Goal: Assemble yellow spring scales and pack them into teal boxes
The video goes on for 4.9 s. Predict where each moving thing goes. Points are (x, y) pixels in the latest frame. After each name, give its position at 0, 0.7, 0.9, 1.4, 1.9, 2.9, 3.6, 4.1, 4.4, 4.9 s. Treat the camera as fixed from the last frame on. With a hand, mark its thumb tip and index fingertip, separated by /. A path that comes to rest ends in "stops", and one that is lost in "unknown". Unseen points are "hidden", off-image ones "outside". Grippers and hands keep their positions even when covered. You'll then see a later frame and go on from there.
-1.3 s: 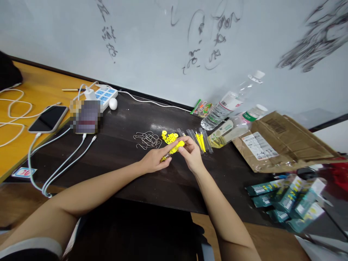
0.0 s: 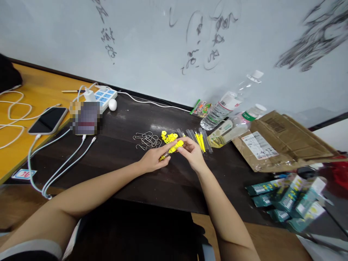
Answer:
right hand: (177, 149)/(177, 143) (177, 149)/(175, 144) (183, 145)/(178, 141) (181, 145)/(180, 144) (180, 146)/(183, 147) (180, 148)/(183, 144) (179, 147)/(185, 148) (182, 147)/(180, 145) (181, 147)/(180, 146) (181, 147)/(177, 143)

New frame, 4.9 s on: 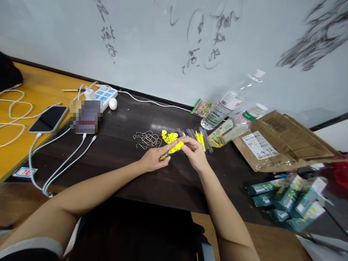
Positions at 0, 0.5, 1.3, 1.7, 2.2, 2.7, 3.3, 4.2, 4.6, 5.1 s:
right hand: (181, 146)/(178, 142) (181, 146)/(178, 143) (180, 147)/(182, 146) (181, 148)/(179, 145) (183, 148)/(179, 143) (181, 150)/(182, 145) (178, 150)/(185, 147) (178, 148)/(185, 148) (181, 149)/(182, 147) (180, 152)/(183, 142)

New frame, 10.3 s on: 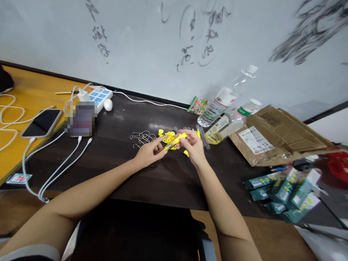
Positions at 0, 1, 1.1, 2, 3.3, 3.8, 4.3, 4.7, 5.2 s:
yellow spring scale with clear tube: (169, 146) (144, 144) (141, 141) (145, 147) (150, 155) stops
left hand: (164, 153)/(167, 138) (147, 131)/(145, 131) (142, 128)/(141, 129) (149, 133)/(148, 132) (162, 150)/(164, 145) (163, 150)/(163, 145) (164, 151)/(160, 150) (161, 148)/(156, 153) (163, 146)/(158, 152)
right hand: (181, 139)/(181, 133) (165, 147)/(162, 144) (161, 148)/(157, 146) (163, 141)/(160, 141) (166, 147)/(167, 152) (168, 146)/(168, 158) (165, 148)/(166, 162) (163, 151)/(164, 164) (164, 149)/(162, 159)

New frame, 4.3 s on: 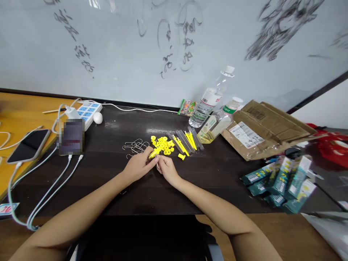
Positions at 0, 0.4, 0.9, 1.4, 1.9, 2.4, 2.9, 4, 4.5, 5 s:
left hand: (157, 158)/(153, 157) (154, 155)/(150, 161) (155, 153)/(152, 160) (154, 153)/(152, 160) (156, 154)/(153, 160) (155, 155)/(152, 161) (156, 156)/(152, 161) (154, 154)/(151, 160) (151, 151)/(153, 156) (157, 157)/(157, 162)
right hand: (158, 155)/(160, 168) (155, 158)/(158, 171) (156, 156)/(156, 166) (159, 155)/(160, 166) (159, 153)/(162, 166) (160, 153)/(162, 169) (160, 154)/(162, 170) (158, 154)/(162, 167) (159, 157)/(158, 160) (159, 155)/(156, 153)

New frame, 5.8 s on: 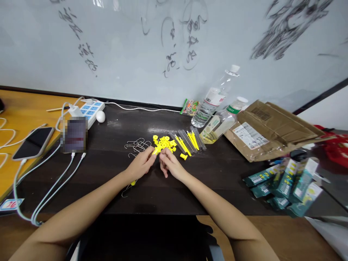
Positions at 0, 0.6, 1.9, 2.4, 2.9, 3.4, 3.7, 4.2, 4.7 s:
yellow spring scale with clear tube: (146, 165) (145, 160) (145, 163) (144, 163) (148, 164) (146, 163) (148, 163) (147, 160) (148, 158)
metal wire hook: (162, 159) (160, 162) (159, 162) (155, 160) (160, 161) (164, 161) (165, 161) hidden hidden
left hand: (157, 155)/(154, 158) (153, 155)/(158, 148) (157, 156)/(154, 154) (156, 152)/(152, 157) (158, 153)/(155, 156) (157, 156)/(155, 155) (159, 157)/(157, 156) (157, 158)/(156, 152) (156, 166)/(151, 163)
right hand: (160, 155)/(162, 157) (160, 155)/(161, 161) (158, 155)/(160, 165) (157, 156)/(159, 164) (159, 153)/(161, 161) (160, 153)/(163, 160) (161, 154)/(160, 160) (160, 158)/(158, 157) (164, 168)/(157, 161)

